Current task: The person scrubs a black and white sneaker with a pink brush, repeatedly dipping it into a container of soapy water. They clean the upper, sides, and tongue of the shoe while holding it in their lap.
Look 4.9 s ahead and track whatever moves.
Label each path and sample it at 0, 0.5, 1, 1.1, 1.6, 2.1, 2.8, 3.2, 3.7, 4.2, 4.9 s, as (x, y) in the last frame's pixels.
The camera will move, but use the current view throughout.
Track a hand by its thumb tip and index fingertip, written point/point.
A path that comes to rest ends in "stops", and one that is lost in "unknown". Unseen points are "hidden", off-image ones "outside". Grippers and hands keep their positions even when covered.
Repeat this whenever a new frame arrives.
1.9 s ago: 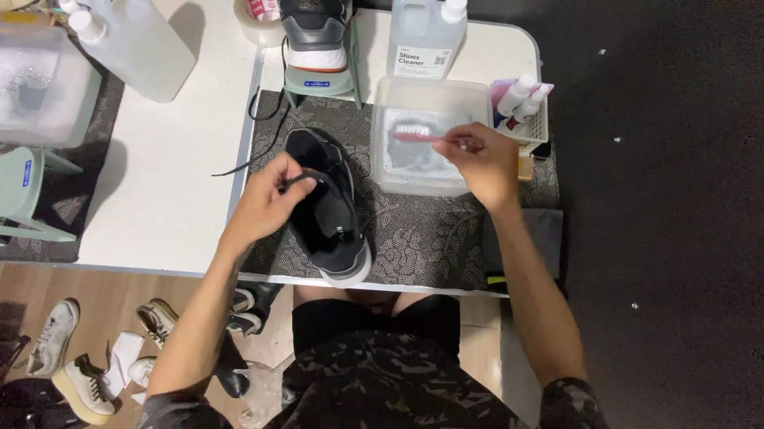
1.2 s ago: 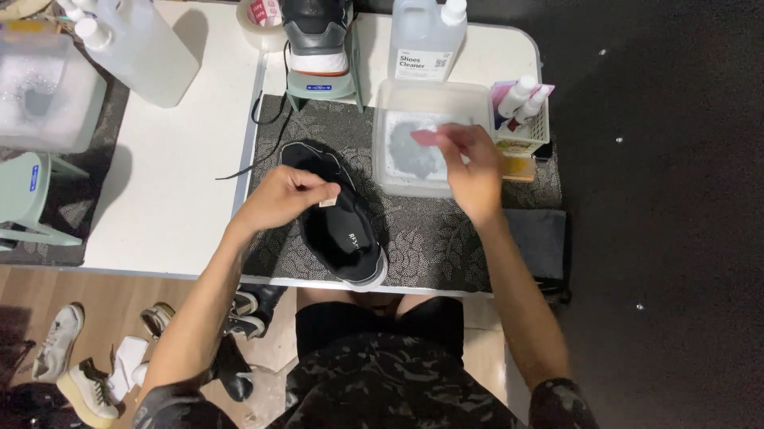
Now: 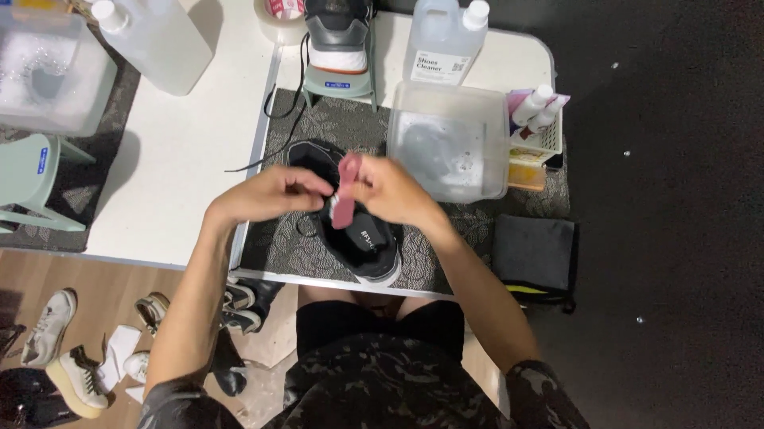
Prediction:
pink brush with white bristles: (346, 191) (343, 189) (334, 195) (336, 181) (340, 175) (345, 176) (365, 159) (345, 175) (358, 149) (347, 186) (358, 175)
left hand: (326, 204)/(335, 196) (323, 188)/(326, 200) (328, 187)/(326, 199) (323, 190)/(321, 199) (328, 190)/(325, 198) (333, 191)/(329, 199) (327, 184)/(329, 197) (330, 188)/(329, 200) (334, 194)/(334, 199) (336, 196)/(339, 196) (332, 190)/(338, 201)
right hand: (343, 187)/(343, 183) (335, 190)/(341, 187) (326, 194)/(337, 185) (324, 193)/(333, 184) (329, 186)/(339, 177) (333, 177)/(343, 168) (354, 168)/(362, 172) (333, 179)/(348, 173) (347, 164)/(356, 164) (337, 181)/(345, 180) (348, 185)/(355, 191)

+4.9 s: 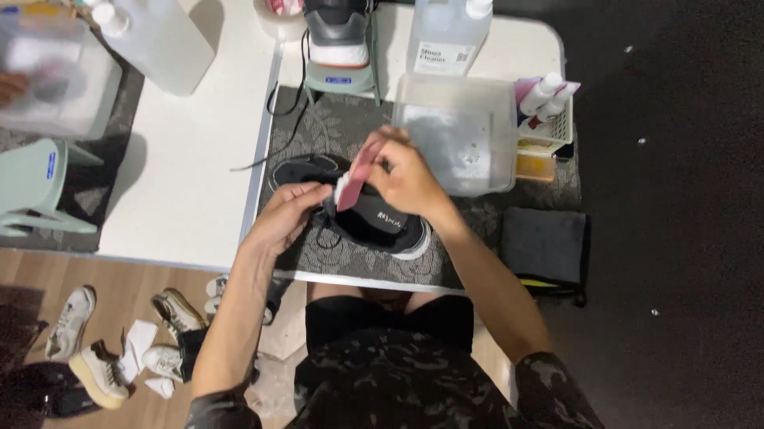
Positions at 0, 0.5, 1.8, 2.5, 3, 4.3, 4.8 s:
pink brush with white bristles: (359, 172) (376, 167) (357, 176) (363, 184) (362, 180) (402, 199) (375, 192)
left hand: (333, 187)/(339, 198) (337, 191)/(337, 192) (332, 192)/(331, 203) (344, 179)/(327, 202) (337, 172)/(330, 191) (361, 194)/(350, 199) (347, 170)/(343, 179)
right hand: (349, 182)/(357, 188) (362, 172)/(373, 176) (352, 165)/(358, 165) (362, 174)/(371, 180) (362, 172)/(369, 178) (403, 199)/(399, 199) (370, 187)/(372, 186)

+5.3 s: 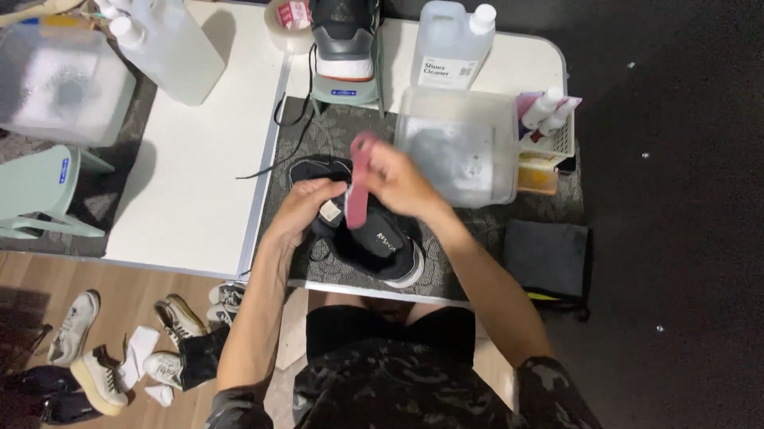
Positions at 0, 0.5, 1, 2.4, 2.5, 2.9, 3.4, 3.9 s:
pink brush with white bristles: (358, 180) (356, 169) (370, 143) (364, 170) (368, 165) (380, 151) (379, 182) (374, 187)
left hand: (344, 182)/(340, 192) (351, 180)/(347, 190) (345, 184)/(343, 190) (327, 220)/(330, 169) (328, 218)/(332, 169) (328, 216)/(329, 167) (328, 216)/(334, 169) (327, 218)/(338, 175)
right hand: (354, 171)/(353, 162) (351, 171)/(349, 158) (359, 153)/(361, 141) (364, 159)/(382, 136) (372, 152)/(389, 129) (372, 151)/(391, 128) (376, 177)/(384, 151) (371, 184)/(376, 161)

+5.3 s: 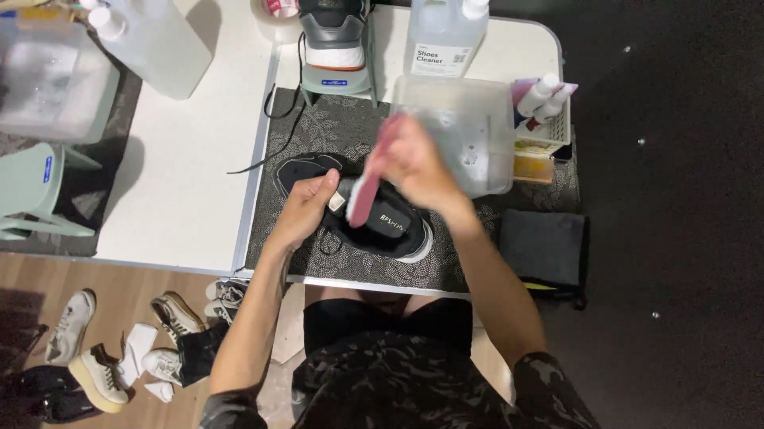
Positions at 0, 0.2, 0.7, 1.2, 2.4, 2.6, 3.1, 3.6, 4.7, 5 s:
pink brush with white bristles: (372, 172) (392, 135) (365, 186) (403, 141) (456, 156) (479, 140) (443, 143) (437, 145) (442, 145) (444, 143)
left hand: (335, 173)/(346, 198) (332, 177)/(343, 206) (335, 180)/(340, 206) (341, 168)/(350, 214) (355, 199)/(356, 186) (364, 263)/(357, 172) (364, 259)/(360, 180) (387, 212)/(372, 189) (332, 209)/(352, 198) (344, 261)/(358, 194)
right hand: (375, 152)/(388, 128) (384, 128)/(394, 109) (365, 171)/(374, 142) (392, 134)/(405, 117) (451, 158)/(469, 152) (485, 135)/(508, 108) (454, 153)/(448, 138) (448, 166)/(447, 159) (453, 167)/(453, 164) (452, 167)/(453, 165)

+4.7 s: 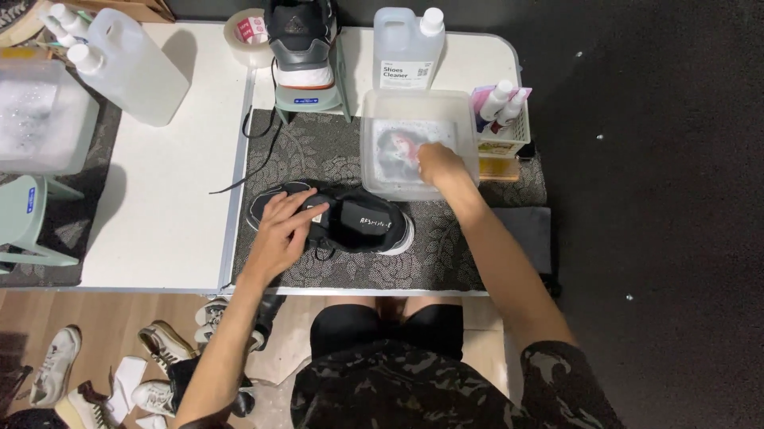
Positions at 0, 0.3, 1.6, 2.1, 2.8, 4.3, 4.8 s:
black sneaker with white sole: (332, 218) (332, 217) (371, 224) (376, 227) (375, 226) (369, 238) (367, 241)
pink brush with white bristles: (414, 150) (416, 148) (428, 130) (418, 129) (427, 139) (405, 198) (396, 206)
left hand: (311, 218)/(329, 206) (328, 268)/(335, 203) (338, 272)/(365, 219) (353, 277)/(362, 220) (345, 267)/(361, 220) (347, 276)/(366, 217) (347, 278)/(364, 220)
right hand: (427, 170)/(426, 168) (426, 170)/(427, 168) (428, 131)/(432, 128) (416, 122)/(417, 121) (434, 136)/(430, 138) (402, 186)/(409, 193) (399, 199)/(407, 197)

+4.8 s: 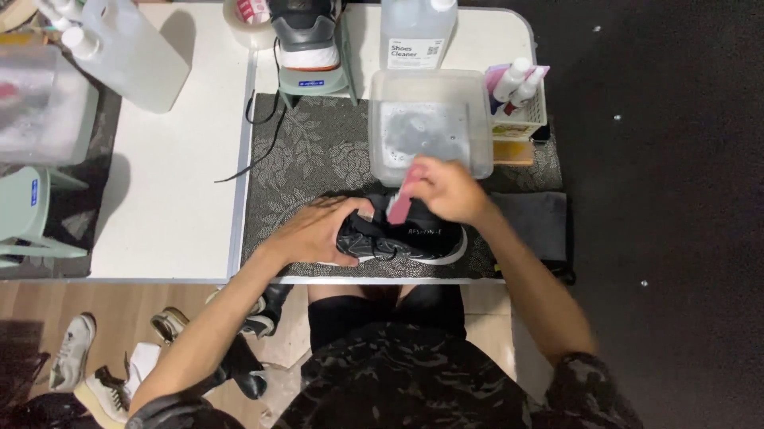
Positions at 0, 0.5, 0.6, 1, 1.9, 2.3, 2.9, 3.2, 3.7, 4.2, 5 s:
pink brush with white bristles: (406, 194) (418, 181) (418, 193) (436, 180) (415, 184) (432, 185) (436, 194) (419, 194) (414, 193) (443, 190) (425, 213)
right hand: (408, 187)/(417, 185) (417, 168)/(421, 173) (419, 177)/(428, 180) (427, 178)/(439, 180) (408, 180)/(416, 180) (433, 174)/(450, 177) (439, 179)/(455, 183) (417, 182)/(434, 183) (411, 181)/(437, 188) (432, 187)/(451, 198) (439, 198)/(439, 209)

